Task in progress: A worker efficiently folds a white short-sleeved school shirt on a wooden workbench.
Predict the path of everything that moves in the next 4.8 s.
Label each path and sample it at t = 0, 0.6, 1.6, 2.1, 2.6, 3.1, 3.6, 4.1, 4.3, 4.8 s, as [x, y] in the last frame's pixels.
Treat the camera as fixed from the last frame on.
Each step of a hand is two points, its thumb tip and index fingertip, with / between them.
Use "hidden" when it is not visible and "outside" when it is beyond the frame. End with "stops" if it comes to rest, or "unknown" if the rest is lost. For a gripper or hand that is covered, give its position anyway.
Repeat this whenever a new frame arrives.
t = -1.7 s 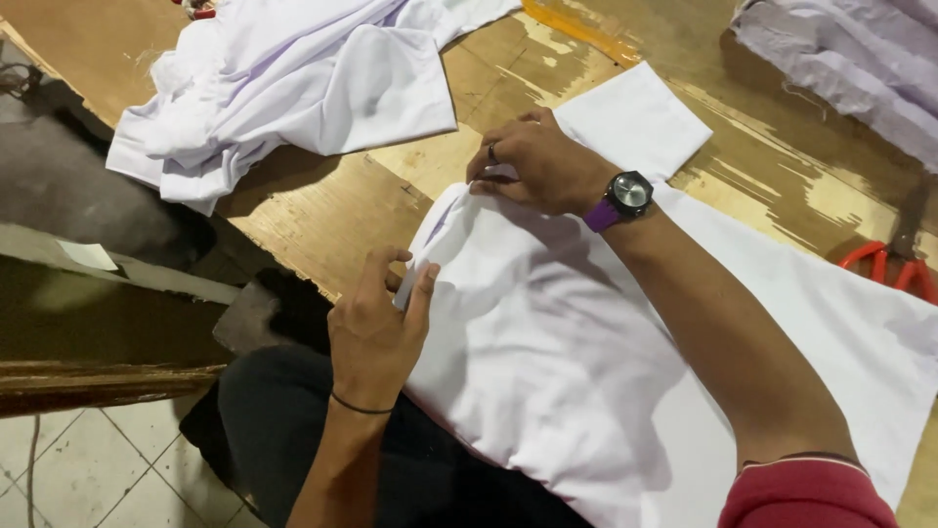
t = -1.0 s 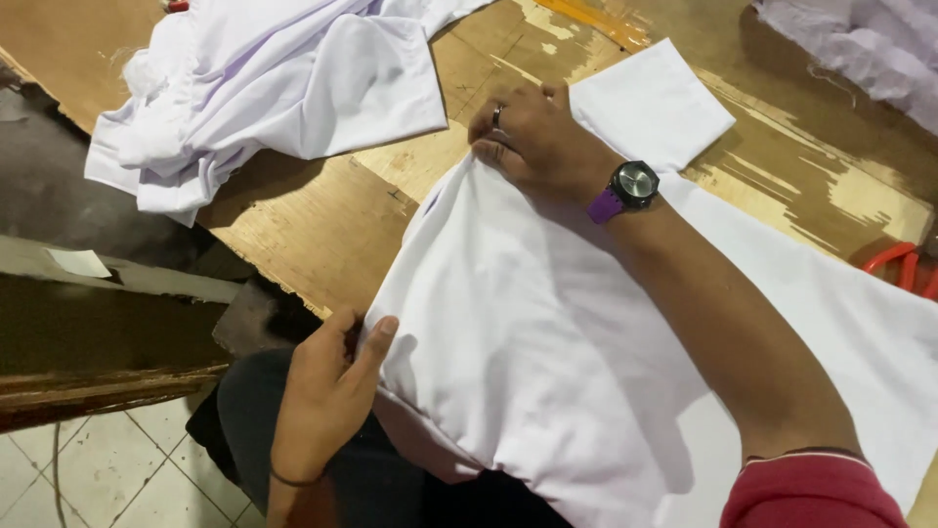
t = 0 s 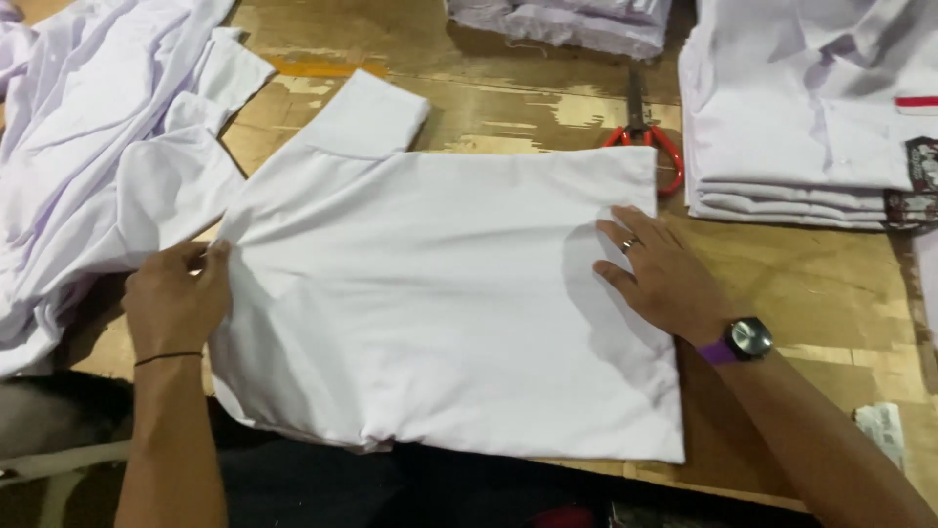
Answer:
white short-sleeved school shirt: [440, 293] [449, 301] [415, 287] [405, 290] [402, 284] [387, 300] [407, 300] [407, 296] [402, 291] [392, 274]
left hand: [224, 246]/[219, 258] [285, 147]/[260, 144] [236, 213]/[198, 162] unknown
right hand: [598, 268]/[601, 227] [576, 160]/[588, 152] [614, 218]/[618, 194] [630, 392]/[631, 352] [569, 457]/[561, 390] [620, 451]/[609, 427] [654, 446]/[638, 423] [687, 421]/[661, 391] [693, 395]/[669, 375] [666, 310]/[657, 301]

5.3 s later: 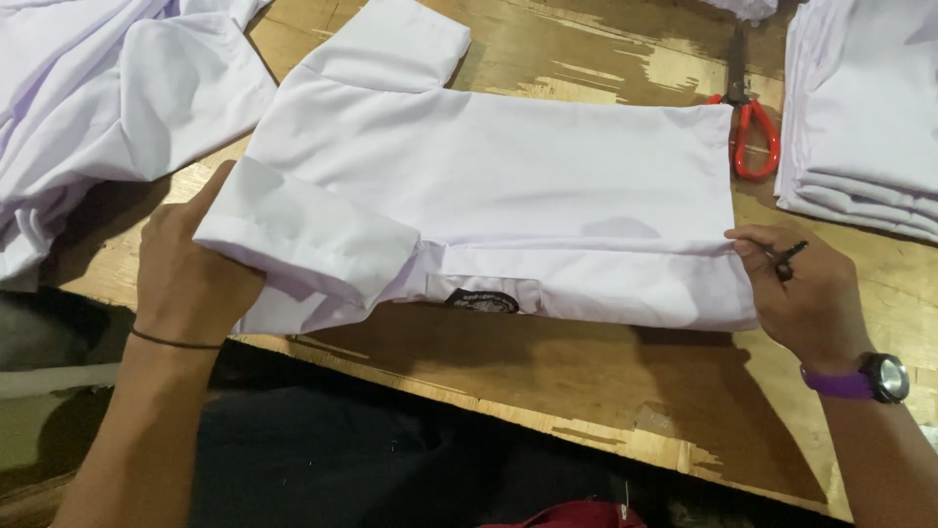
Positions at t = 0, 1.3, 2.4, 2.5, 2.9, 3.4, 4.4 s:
left hand: [234, 244]/[256, 183] [242, 295]/[225, 287] [244, 302]/[200, 279] [247, 304]/[199, 280] [262, 231]/[232, 191] [301, 151]/[287, 129] [389, 233]/[371, 165]
right hand: [744, 244]/[734, 234] [478, 353]/[455, 295] [411, 174]/[417, 185] [439, 160]/[438, 159] [521, 219]/[521, 196] [395, 184]/[384, 154] [450, 259]/[443, 205]

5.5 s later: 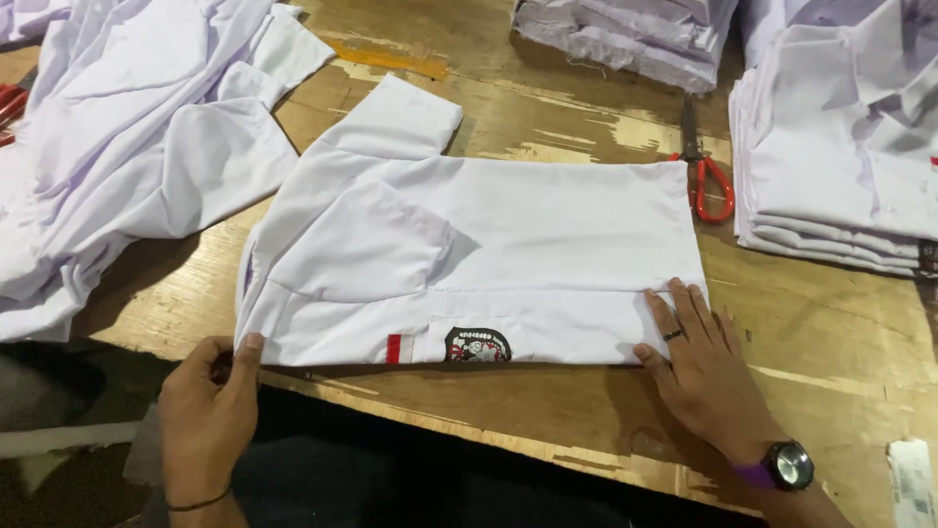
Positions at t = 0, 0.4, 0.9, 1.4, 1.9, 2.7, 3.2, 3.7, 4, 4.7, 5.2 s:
white short-sleeved school shirt: [466, 257] [470, 255] [481, 251] [469, 256] [486, 255] [483, 260] [483, 254] [495, 259] [490, 256] [489, 268] [477, 275]
left hand: [254, 335]/[254, 361] [245, 339]/[249, 363] [493, 379]/[475, 314] [531, 347]/[532, 294] [530, 290]/[518, 287] [519, 309]/[486, 312] [501, 304]/[473, 307] [460, 283]/[464, 236] [323, 269]/[298, 228] [270, 346]/[258, 353] [253, 347]/[249, 358]
right hand: [638, 347]/[648, 293] [654, 346]/[659, 293] [594, 369]/[589, 308] [643, 315]/[640, 279] [679, 304]/[675, 287] [693, 320]/[714, 316] [693, 306]/[702, 308] [693, 313]/[705, 307] [690, 305]/[711, 290] [408, 232]/[432, 209] [388, 228]/[384, 191]

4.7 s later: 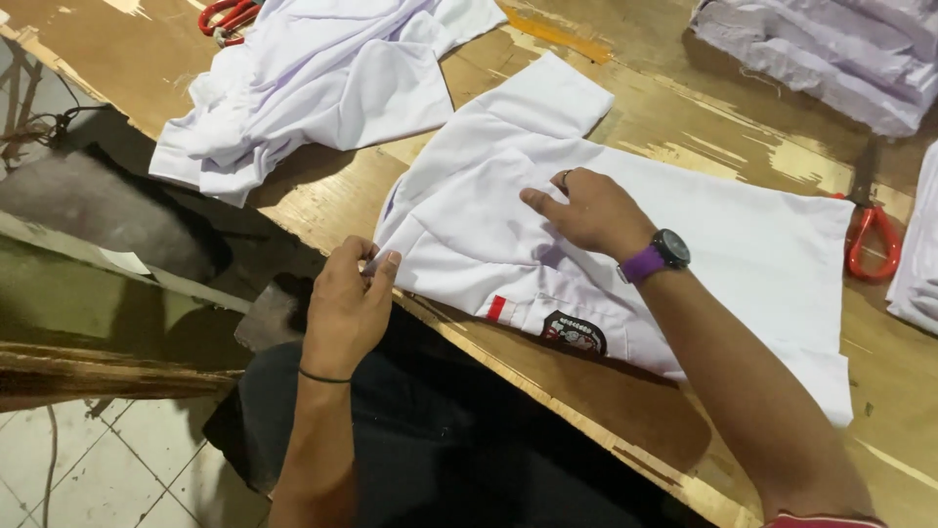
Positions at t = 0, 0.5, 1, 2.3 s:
white short-sleeved school shirt: [601, 249] [589, 250] [574, 247] [587, 233]
left hand: [391, 256]/[378, 260] [379, 251]/[369, 262] [373, 241]/[367, 254] [366, 243]/[361, 276]
right hand: [533, 194]/[558, 182] [516, 186]/[523, 152] [413, 178]/[411, 178] [429, 93]/[474, 117]

